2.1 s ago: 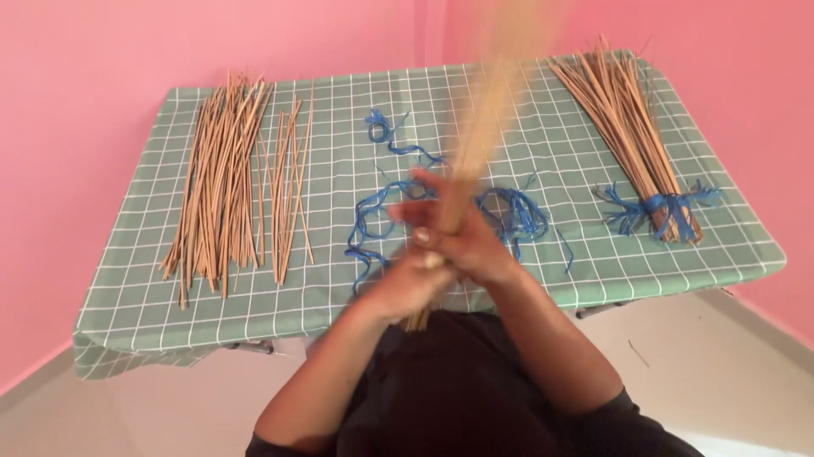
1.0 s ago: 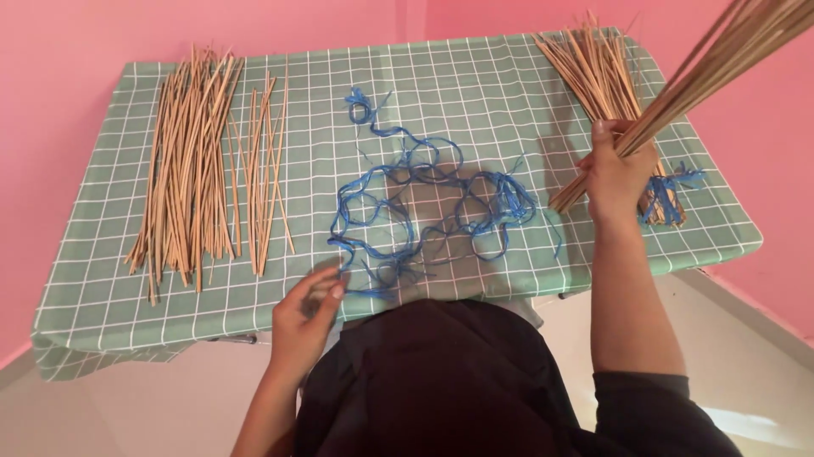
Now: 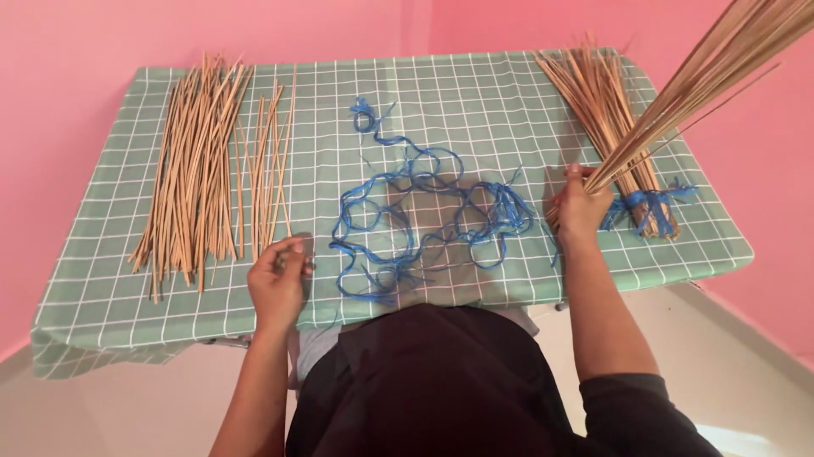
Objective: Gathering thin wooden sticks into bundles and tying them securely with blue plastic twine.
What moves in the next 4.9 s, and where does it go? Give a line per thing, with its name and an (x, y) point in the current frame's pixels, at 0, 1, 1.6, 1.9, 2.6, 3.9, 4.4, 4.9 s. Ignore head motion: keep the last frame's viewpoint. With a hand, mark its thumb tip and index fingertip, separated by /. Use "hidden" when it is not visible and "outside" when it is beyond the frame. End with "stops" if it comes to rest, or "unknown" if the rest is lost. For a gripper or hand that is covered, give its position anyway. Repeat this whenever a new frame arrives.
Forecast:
bundle of thin wooden sticks: (668, 112) (668, 114) (652, 120) (652, 118) (653, 113) (675, 103) (553, 139) (443, 129)
left hand: (298, 246)/(299, 238) (311, 249)/(312, 242) (317, 248)/(318, 243) (318, 248)/(320, 242) (317, 249)/(319, 245) (320, 251)/(321, 245) (323, 252)/(323, 246) (434, 242)/(416, 205)
right hand: (577, 163)/(571, 170) (579, 165)/(564, 177) (576, 164)/(563, 179) (574, 164)/(564, 178) (572, 164)/(560, 180) (589, 144)/(577, 158) (454, 241)/(452, 238) (414, 231)/(414, 228)

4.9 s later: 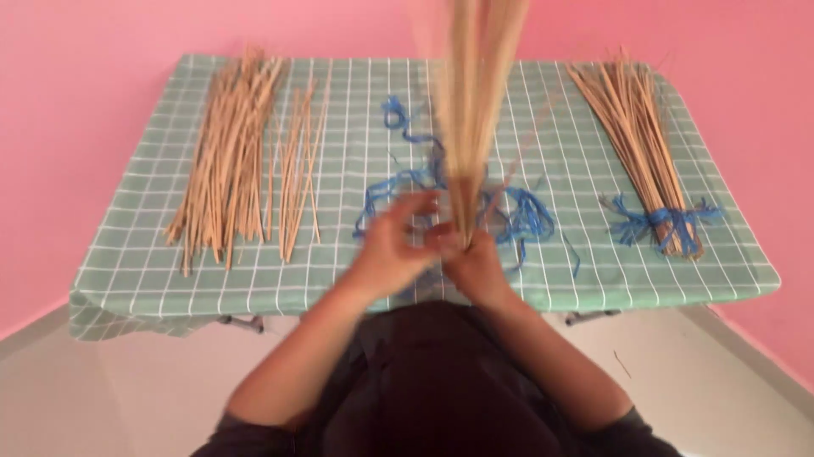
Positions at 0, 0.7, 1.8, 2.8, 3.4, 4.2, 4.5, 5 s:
bundle of thin wooden sticks: (471, 127) (368, 121) (358, 122) (407, 87) (431, 109) (312, 115) (302, 122) (319, 132)
length of blue plastic twine: (527, 216) (527, 216) (514, 200) (533, 115) (490, 177) (495, 195) (471, 227) (466, 232)
left hand: (456, 235)/(440, 198) (429, 175)/(442, 203) (438, 205)/(443, 214) (452, 168)/(454, 177) (455, 203)/(458, 215) (370, 186)/(371, 191) (298, 196)/(288, 204) (306, 200)/(295, 203)
right hand: (435, 225)/(434, 222) (428, 253)/(442, 238) (487, 189)/(479, 178) (510, 138)/(503, 139) (493, 164)/(491, 153) (498, 209)/(485, 209) (473, 255)/(456, 250) (461, 263)/(448, 262)

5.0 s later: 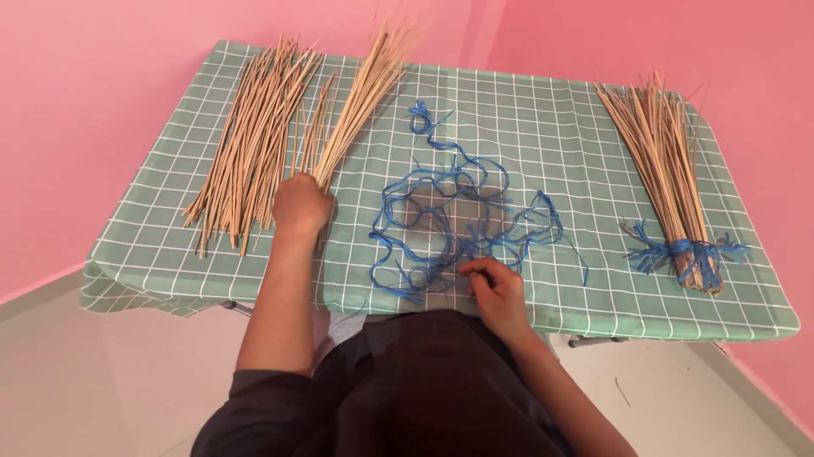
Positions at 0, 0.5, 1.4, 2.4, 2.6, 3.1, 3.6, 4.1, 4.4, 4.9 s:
bundle of thin wooden sticks: (346, 129) (361, 137) (363, 136) (301, 113) (324, 118) (315, 117) (372, 122) (411, 133) (407, 123) (314, 202)
length of blue plastic twine: (481, 244) (482, 246) (482, 245) (477, 245) (477, 246) (507, 225) (478, 221) (451, 250) (437, 265) (506, 241)
left hand: (325, 194)/(313, 197) (326, 193)/(316, 188) (319, 167)/(310, 176) (354, 163)/(358, 176) (359, 175)/(364, 189) (376, 154)/(389, 179) (451, 175)/(458, 212) (474, 215)/(499, 217) (462, 241)/(429, 195) (442, 279)/(437, 261)
right hand: (474, 275)/(461, 272) (476, 275)/(462, 273) (477, 272)/(463, 270) (473, 274)/(460, 272) (472, 274)/(459, 272) (508, 247)/(487, 257) (445, 251)/(453, 243) (445, 272)/(445, 288) (455, 257)/(453, 261) (462, 278)/(475, 267)

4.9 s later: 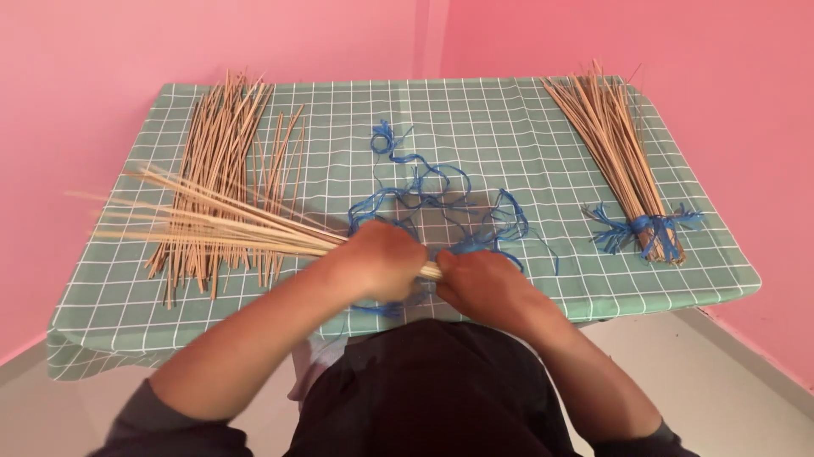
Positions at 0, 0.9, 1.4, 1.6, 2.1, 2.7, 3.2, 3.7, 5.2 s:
bundle of thin wooden sticks: (280, 235) (371, 286) (323, 275) (313, 260) (346, 232) (256, 233) (234, 221) (257, 222) (326, 238)
length of blue plastic twine: (477, 244) (451, 178) (446, 175) (448, 174) (402, 175) (411, 242) (390, 216) (405, 222) (448, 256)
left hand: (419, 291)/(413, 273) (442, 287)/(448, 276) (474, 292)/(441, 246) (476, 272)/(450, 221) (464, 226)/(431, 238) (445, 251)/(413, 237) (424, 230)/(382, 227) (426, 234)/(391, 217) (454, 291)/(416, 238)
right hand: (439, 287)/(451, 274) (479, 203)/(482, 194) (469, 199)/(462, 139) (468, 201)/(450, 129) (486, 172)/(451, 142) (440, 211)/(440, 210) (446, 256)/(451, 260) (427, 264)/(424, 267) (457, 227)/(452, 229)

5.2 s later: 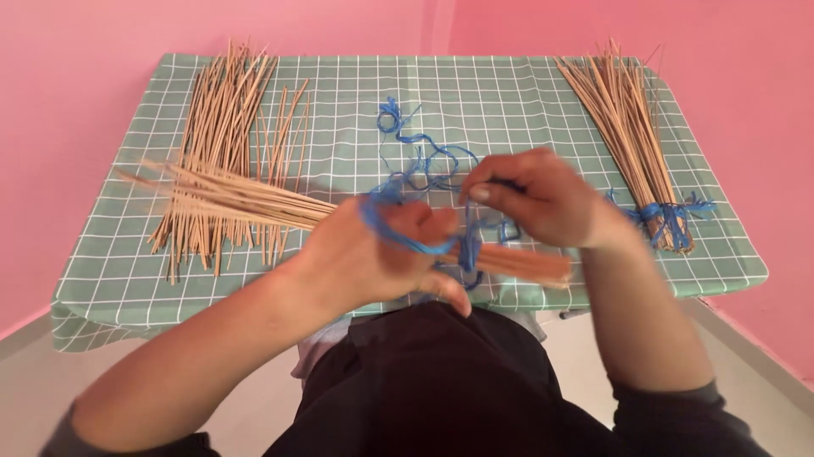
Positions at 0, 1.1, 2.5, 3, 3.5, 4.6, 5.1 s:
bundle of thin wooden sticks: (333, 220) (306, 206) (375, 258) (375, 317) (389, 293) (400, 288) (390, 296)
length of blue plastic twine: (458, 241) (449, 199) (454, 220) (445, 232) (441, 214) (451, 216) (455, 202)
left hand: (463, 276)/(425, 222) (471, 267)/(419, 201) (450, 201)/(434, 238) (443, 200)/(458, 234) (423, 198)/(429, 210) (421, 210)/(429, 207) (455, 225)/(458, 220)
right hand: (469, 212)/(463, 214) (456, 266)/(468, 285) (460, 243)/(451, 250) (444, 244)/(453, 248) (480, 203)/(455, 217) (475, 198)/(485, 198) (459, 197)/(462, 174)

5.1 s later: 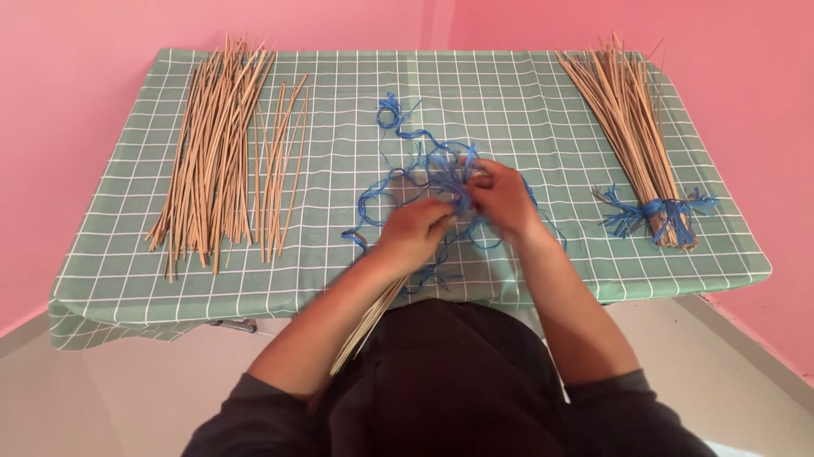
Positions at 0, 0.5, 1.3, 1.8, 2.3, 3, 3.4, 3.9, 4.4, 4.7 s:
length of blue plastic twine: (457, 194) (455, 177) (453, 185) (451, 194) (456, 197) (452, 197) (451, 195) (453, 198) (458, 202) (460, 204)
right hand: (461, 190)/(464, 166) (459, 195)/(447, 168) (453, 191)/(441, 156) (455, 220)/(460, 189) (465, 214)/(452, 200) (462, 201)/(465, 209) (460, 203)/(458, 208) (460, 198)/(460, 202) (460, 197)/(459, 194) (469, 202)/(466, 193)

